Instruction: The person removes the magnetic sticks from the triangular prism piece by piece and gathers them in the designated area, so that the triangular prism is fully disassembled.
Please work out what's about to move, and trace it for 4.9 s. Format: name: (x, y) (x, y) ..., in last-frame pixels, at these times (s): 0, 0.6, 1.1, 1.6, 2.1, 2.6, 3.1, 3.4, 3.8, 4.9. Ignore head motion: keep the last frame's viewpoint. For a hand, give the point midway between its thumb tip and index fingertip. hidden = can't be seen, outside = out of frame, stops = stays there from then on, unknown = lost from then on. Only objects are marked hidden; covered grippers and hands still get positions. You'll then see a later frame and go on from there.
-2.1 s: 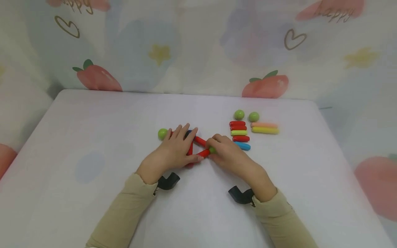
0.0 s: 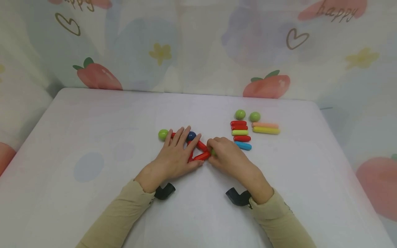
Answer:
green magnetic ball: (213, 152) (221, 143) (231, 129) (240, 116) (246, 105) (246, 102) (246, 105) stops
right hand: (215, 155) (222, 147) (234, 132) (243, 120) (248, 107) (250, 102) (250, 105) (251, 105) (251, 102) (236, 122)

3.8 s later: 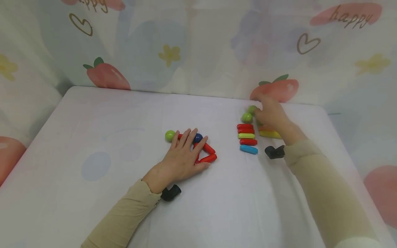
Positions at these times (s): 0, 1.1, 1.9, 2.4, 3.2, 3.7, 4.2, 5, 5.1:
short red magnetic stick: (208, 159) (208, 159) (208, 159) (207, 161) (208, 164) (212, 160) (223, 157) (240, 152) (241, 152)
right hand: (259, 105) (244, 125) (221, 157) (214, 164) (212, 167) (216, 164) (225, 158) (242, 154) (243, 154)

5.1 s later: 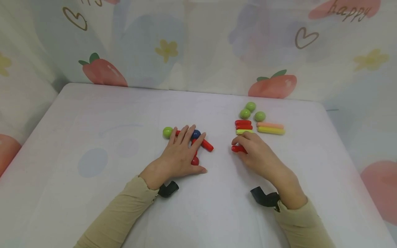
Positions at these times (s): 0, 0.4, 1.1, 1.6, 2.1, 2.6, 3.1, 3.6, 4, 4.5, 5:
short red magnetic stick: (239, 149) (240, 150) (245, 147) (246, 146) (247, 147) (244, 146) (247, 147) stops
short red magnetic stick: (207, 145) (207, 145) (207, 145) (205, 145) (206, 146) (207, 146) (215, 151) (218, 152) (218, 152) (223, 153) (234, 147)
dark red magnetic ball: (195, 161) (195, 161) (195, 161) (193, 163) (195, 164) (196, 164) (204, 169) (207, 173) stops
magnetic frame of red sticks with blue and green balls: (195, 135) (195, 135) (195, 135) (196, 138) (197, 138) (198, 139) (206, 144) (209, 146) stops
right hand: (241, 151) (244, 152) (249, 148) (252, 144) (253, 143) (247, 142) (225, 153) (222, 154) (221, 153) (227, 154) (238, 148)

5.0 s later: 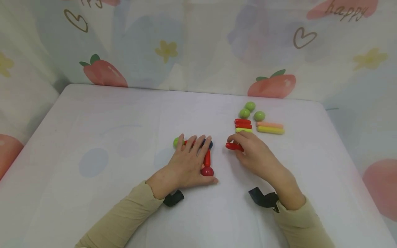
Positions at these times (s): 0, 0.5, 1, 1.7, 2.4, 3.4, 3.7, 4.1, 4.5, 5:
short red magnetic stick: (234, 146) (242, 143) (245, 144) (248, 150) (245, 151) (246, 149) (250, 152) stops
dark red magnetic ball: (207, 172) (207, 172) (207, 172) (207, 172) (207, 172) (207, 172) (205, 172) (220, 160) (221, 157) (221, 157)
long peach magnetic stick: hidden hidden hidden hidden hidden hidden (197, 163) (203, 159) stops
magnetic frame of red sticks with blue and green balls: (209, 145) (209, 145) (209, 145) (209, 145) (209, 145) (209, 145) (204, 143) (198, 139) stops
right hand: (238, 148) (245, 144) (250, 145) (252, 152) (250, 153) (246, 149) (239, 151) (230, 157) (223, 162) (222, 162)

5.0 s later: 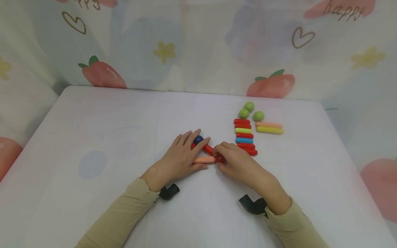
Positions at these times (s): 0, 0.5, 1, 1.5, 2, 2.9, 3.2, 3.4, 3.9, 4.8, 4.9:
dark red magnetic ball: (220, 158) (220, 159) (220, 158) (221, 160) (225, 160) (234, 144) (237, 130) (238, 125) (237, 114) (236, 103) (235, 104)
right hand: (221, 162) (221, 162) (221, 162) (223, 164) (225, 164) (236, 147) (240, 134) (240, 130) (239, 118) (238, 105) (237, 106)

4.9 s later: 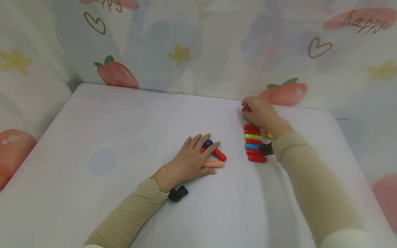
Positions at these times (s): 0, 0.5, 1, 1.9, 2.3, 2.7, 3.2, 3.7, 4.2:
right hand: (248, 111) (247, 110) (245, 113) (233, 149) (226, 160) (219, 168) stops

